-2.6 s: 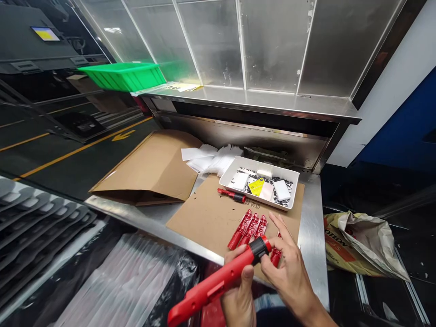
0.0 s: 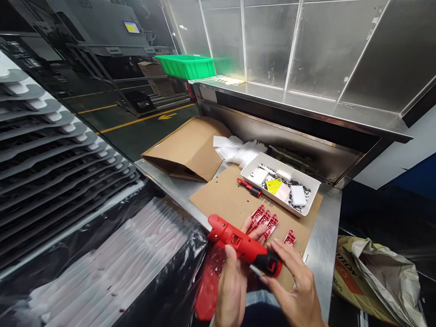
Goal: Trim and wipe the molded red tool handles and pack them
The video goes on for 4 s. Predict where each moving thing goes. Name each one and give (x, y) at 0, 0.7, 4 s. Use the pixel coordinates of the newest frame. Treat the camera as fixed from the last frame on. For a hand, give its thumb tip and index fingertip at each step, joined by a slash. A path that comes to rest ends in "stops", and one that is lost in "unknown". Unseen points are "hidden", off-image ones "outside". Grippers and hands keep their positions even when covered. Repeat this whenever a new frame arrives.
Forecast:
red and black tool handle: (244, 245) (249, 255) hidden
left hand: (228, 241)/(247, 222) (239, 239)/(247, 222) unknown
right hand: (266, 272)/(271, 245) (253, 290)/(261, 269) unknown

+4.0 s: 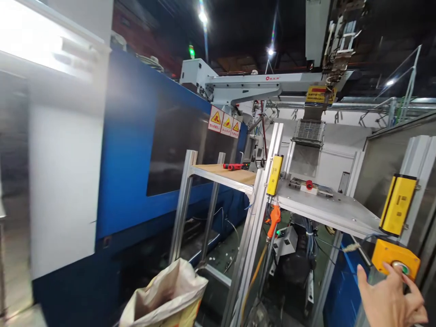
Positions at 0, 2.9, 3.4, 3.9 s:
orange air blow gun: (274, 219) (295, 232) hidden hidden
right hand: (365, 264)/(386, 258) (289, 235)/(288, 237) unknown

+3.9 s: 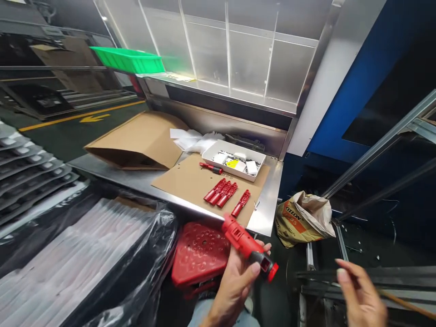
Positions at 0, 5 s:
red and black tool handle: (249, 246) (168, 233)
left hand: (258, 262)/(244, 229) (163, 225)/(173, 223)
right hand: (346, 274)/(342, 263) (175, 229)/(188, 221)

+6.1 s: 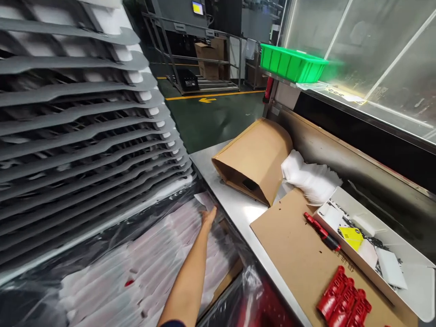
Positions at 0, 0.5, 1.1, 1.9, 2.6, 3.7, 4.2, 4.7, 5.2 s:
red and black tool handle: (322, 233) (322, 233) (324, 250) hidden hidden hidden hidden hidden hidden

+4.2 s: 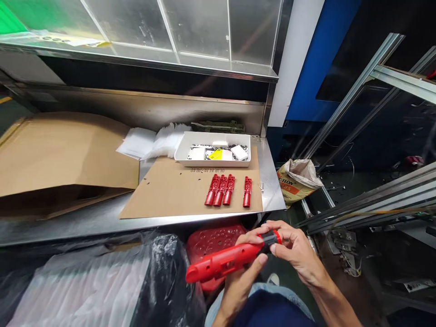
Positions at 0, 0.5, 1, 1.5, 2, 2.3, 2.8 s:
red and black tool handle: (234, 257) (233, 278) (236, 245) (234, 245) (183, 250) (157, 264) (194, 241)
left hand: (262, 254)/(256, 247) (263, 257)/(262, 250) (241, 248)/(242, 233) (242, 247)/(243, 230) (201, 245)/(187, 232) (157, 254)/(163, 245) (186, 241)/(195, 228)
right hand: (268, 247)/(259, 241) (266, 245)/(257, 243) (280, 240)/(280, 248) (304, 233)/(295, 250) (257, 211)/(258, 210) (259, 183)/(262, 183) (266, 193)/(269, 193)

